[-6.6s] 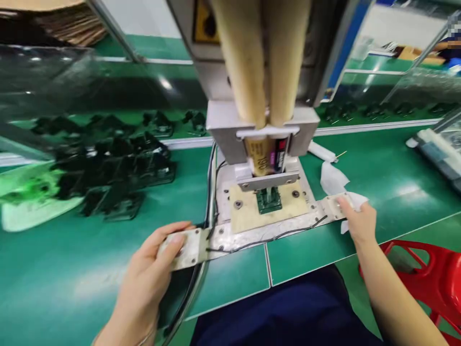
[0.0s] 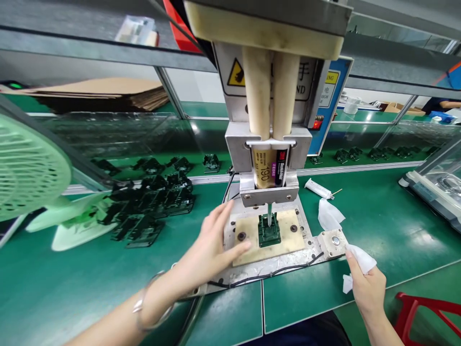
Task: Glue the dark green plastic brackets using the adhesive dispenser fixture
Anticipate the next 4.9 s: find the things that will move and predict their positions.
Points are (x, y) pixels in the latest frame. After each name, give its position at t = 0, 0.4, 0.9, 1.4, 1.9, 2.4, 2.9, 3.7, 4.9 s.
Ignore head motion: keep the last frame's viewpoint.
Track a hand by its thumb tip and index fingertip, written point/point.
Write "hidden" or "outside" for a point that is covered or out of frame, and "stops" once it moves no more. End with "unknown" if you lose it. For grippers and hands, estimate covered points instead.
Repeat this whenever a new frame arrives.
white tissue: (361, 261) (355, 245) (354, 246) (354, 246) (355, 246) (355, 246) (354, 245) (358, 244) (362, 244)
left hand: (246, 238)/(235, 208) (198, 256)/(201, 249) (198, 257)/(196, 254) (198, 257)/(197, 254) (199, 258)/(198, 254) (199, 257)/(197, 255) (199, 257)/(197, 256) (200, 260)/(193, 256) (260, 254)/(247, 216)
right hand: (346, 250)/(347, 248) (335, 235)/(341, 237) (337, 237)/(343, 241) (337, 236)/(343, 240) (337, 237)/(342, 240) (336, 236)/(342, 238) (337, 237)/(343, 239) (340, 236)/(346, 234) (342, 236)/(349, 234)

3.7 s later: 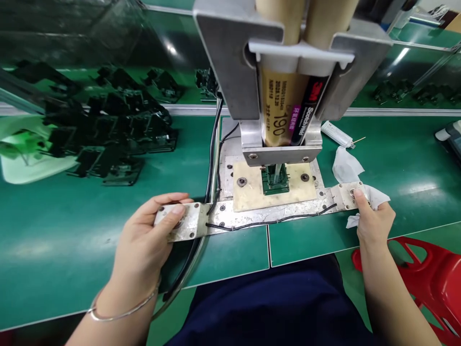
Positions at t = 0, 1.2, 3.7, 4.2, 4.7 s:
white tissue: (372, 199) (376, 199) (362, 204) (360, 202) (365, 201)
left hand: (189, 204)/(184, 198) (264, 203)/(244, 158) unknown
right hand: (354, 189)/(357, 188) (357, 190)/(361, 188) (349, 194)/(348, 199) (348, 193)/(345, 193) (351, 192)/(348, 192)

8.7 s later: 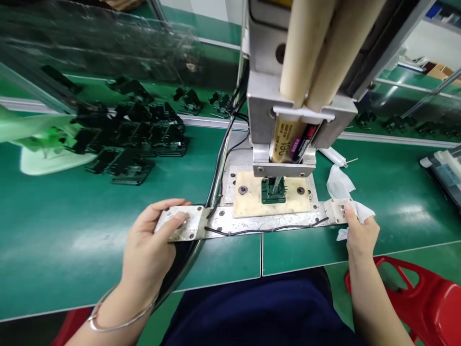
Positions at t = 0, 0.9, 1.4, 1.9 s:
left hand: (188, 210)/(181, 203) (187, 217)/(177, 205) (189, 214)/(174, 198) (278, 200)/(271, 178)

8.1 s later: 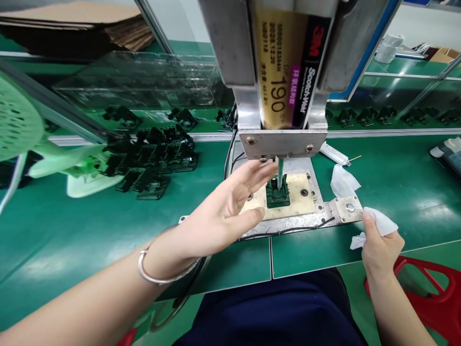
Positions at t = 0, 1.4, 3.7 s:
white tissue: (380, 224) (369, 212) (368, 210)
left hand: (268, 201)/(266, 153) (195, 215)/(196, 209) (193, 217)/(193, 214)
right hand: (363, 211)/(365, 210) (350, 199)/(355, 198) (348, 202)/(353, 203)

